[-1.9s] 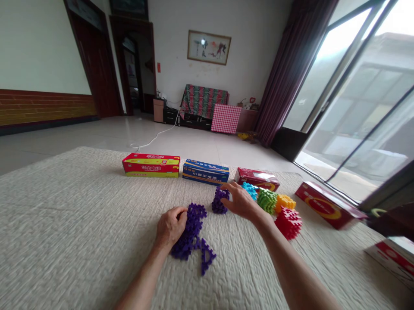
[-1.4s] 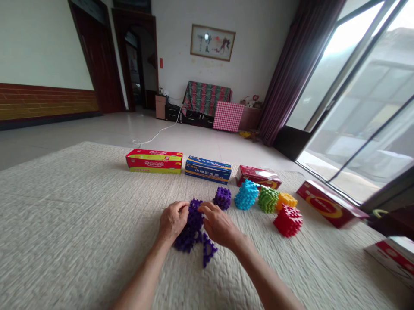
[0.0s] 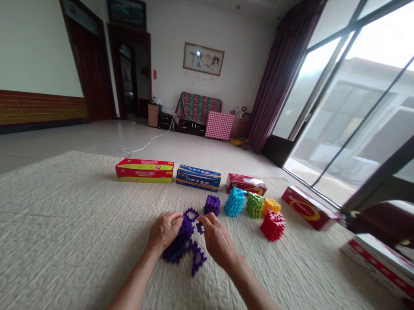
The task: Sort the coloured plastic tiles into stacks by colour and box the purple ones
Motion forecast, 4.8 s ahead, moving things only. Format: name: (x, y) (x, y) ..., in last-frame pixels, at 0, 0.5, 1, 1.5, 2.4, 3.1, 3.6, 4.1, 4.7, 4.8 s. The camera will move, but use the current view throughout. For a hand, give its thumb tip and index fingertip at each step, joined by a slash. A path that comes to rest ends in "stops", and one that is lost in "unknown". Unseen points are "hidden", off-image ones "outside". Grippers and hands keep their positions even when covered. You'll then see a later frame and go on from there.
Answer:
purple open-centred tile: (201, 226) (208, 243) (209, 240) (211, 241) (213, 198) stops
purple ring tile: (191, 214) (191, 214) (191, 214) (191, 214) (191, 214) (191, 214) (191, 214) (196, 223) (214, 231) (214, 231)
right hand: (210, 230)/(198, 223) (220, 242)/(208, 230) (207, 252)/(210, 232) (207, 250)/(211, 237) (217, 207)/(215, 196) (215, 206)/(208, 193) (202, 223)/(192, 215) (202, 230)/(194, 226) (218, 239)/(215, 223) (218, 241)/(215, 224)

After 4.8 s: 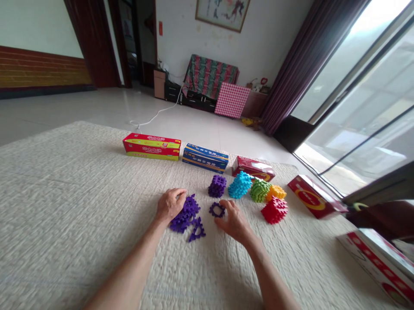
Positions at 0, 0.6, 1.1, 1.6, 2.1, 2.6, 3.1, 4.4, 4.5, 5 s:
purple ring tile: (217, 210) (217, 200) (218, 200) (218, 200) (216, 199) (216, 199) (216, 199) hidden hidden hidden
purple square-holed tile: hidden hidden hidden hidden hidden hidden (194, 212) (216, 203) stops
purple triangle tile: (197, 230) (197, 230) (197, 230) (197, 230) (197, 230) (198, 232) (200, 243) stops
left hand: (184, 194)/(187, 193) (183, 193)/(186, 192) (183, 193)/(186, 192) (182, 193)/(185, 191) (182, 193)/(185, 191) (180, 192)/(184, 188) (179, 191)/(184, 188) (180, 192)/(184, 189) (180, 192)/(184, 189) (176, 189)/(181, 185)
right hand: (220, 219)/(219, 204) (221, 209)/(219, 196) (223, 205)/(222, 193) (226, 204)/(226, 200) (226, 204)/(226, 200) (201, 239)/(196, 223) (199, 225)/(193, 212) (221, 209)/(219, 199) (220, 210)/(218, 200) (189, 224)/(186, 211)

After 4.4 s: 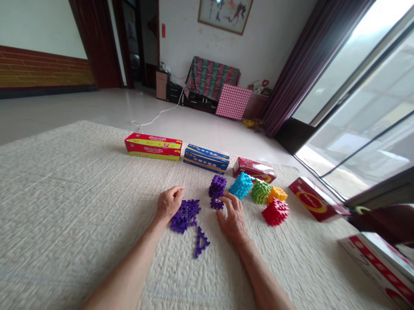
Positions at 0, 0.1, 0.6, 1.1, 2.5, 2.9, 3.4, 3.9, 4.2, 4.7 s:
purple square-holed tile: hidden hidden (182, 210) (193, 209) (216, 203) (218, 200) stops
left hand: (180, 192)/(184, 189) (180, 192)/(184, 189) (177, 189)/(181, 185) (177, 190)/(181, 186) (178, 190)/(182, 187) (178, 190)/(182, 187) (179, 191)/(183, 187) (182, 219)/(188, 209) (182, 217)/(188, 208) (181, 213)/(187, 205)
right hand: (221, 210)/(219, 199) (221, 210)/(219, 201) (189, 224)/(186, 211) (199, 213)/(195, 210) (225, 204)/(221, 201) (225, 209)/(222, 206) (200, 223)/(198, 216) (196, 230)/(195, 220) (198, 232)/(196, 222) (199, 231)/(196, 223)

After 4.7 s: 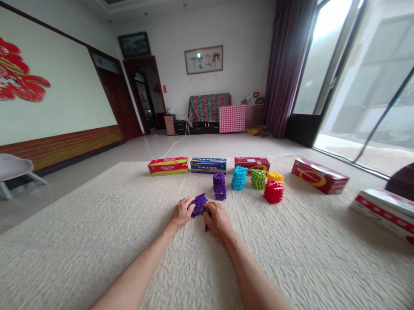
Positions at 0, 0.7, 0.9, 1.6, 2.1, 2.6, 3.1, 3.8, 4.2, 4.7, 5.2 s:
solid purple square tile: hidden hidden hidden (195, 201) (195, 202) (197, 203) (212, 190) (215, 193) (211, 191) stops
solid purple square tile: hidden hidden hidden hidden (188, 214) (188, 214) (188, 214) (188, 214) (188, 214) (188, 215) (193, 202)
left hand: (192, 204)/(196, 199) (190, 207)/(195, 199) (190, 207)/(196, 199) (191, 197)/(194, 196) (190, 195)/(193, 195) (190, 196)/(193, 196) (190, 196)/(193, 196) (189, 196)/(193, 196) (189, 195)/(192, 196) (186, 193)/(189, 195) (185, 193)/(188, 194)
right hand: (206, 213)/(203, 208) (207, 208)/(204, 204) (209, 207)/(202, 199) (206, 202)/(203, 197) (203, 208)/(199, 199) (202, 207)/(200, 202) (221, 199)/(220, 190) (223, 202)/(222, 190) (217, 199)/(214, 191) (188, 221)/(183, 212) (194, 207)/(191, 196)

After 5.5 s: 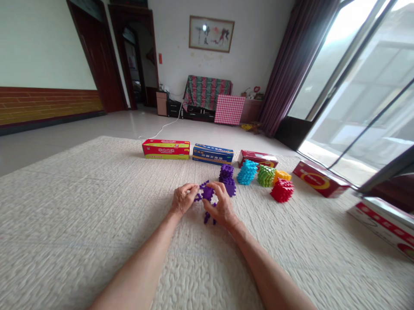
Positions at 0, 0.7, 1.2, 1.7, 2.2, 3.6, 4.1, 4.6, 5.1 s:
solid purple square tile: (208, 193) (201, 189) (204, 189) (204, 194) (228, 188) (226, 187) hidden hidden hidden
purple square frame tile: (198, 196) (195, 201) (195, 201) (195, 201) (195, 201) (193, 198) (216, 191) (228, 185) (228, 185)
left hand: (197, 187)/(200, 188) (195, 188)/(198, 193) (196, 187)/(200, 188) (198, 189)/(202, 192) (197, 187)/(199, 189) (180, 186)/(186, 182) (182, 187)/(187, 183) (183, 187)/(188, 183) (201, 195)/(204, 183)
right hand: (207, 200)/(207, 186) (210, 196)/(205, 188) (210, 191)/(209, 189) (204, 202)/(202, 188) (230, 198)/(230, 183) (203, 200)/(193, 192) (220, 200)/(214, 186) (232, 202)/(229, 188) (213, 218)/(206, 204)

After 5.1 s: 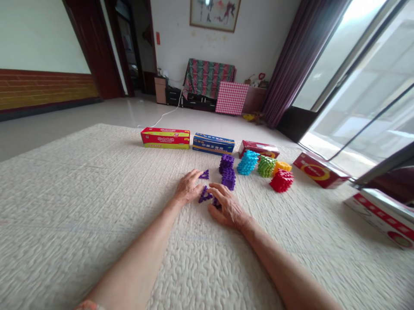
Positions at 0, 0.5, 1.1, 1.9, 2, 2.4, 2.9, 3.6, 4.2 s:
purple triangle tile: (205, 195) (206, 197) (206, 199) (215, 195) (217, 195) (232, 186) (226, 187) stops
purple triangle tile: (204, 176) (207, 178) (207, 185) stops
left hand: (201, 184)/(204, 172) (203, 185)/(206, 181) (203, 187)/(205, 189) stops
right hand: (213, 206)/(206, 192) (212, 205)/(210, 199) (213, 202)/(211, 198) (220, 197)/(217, 192) (222, 196)/(219, 190) (237, 189)/(233, 185) (233, 190)/(225, 186) (236, 188)/(231, 179) (234, 188)/(229, 187)

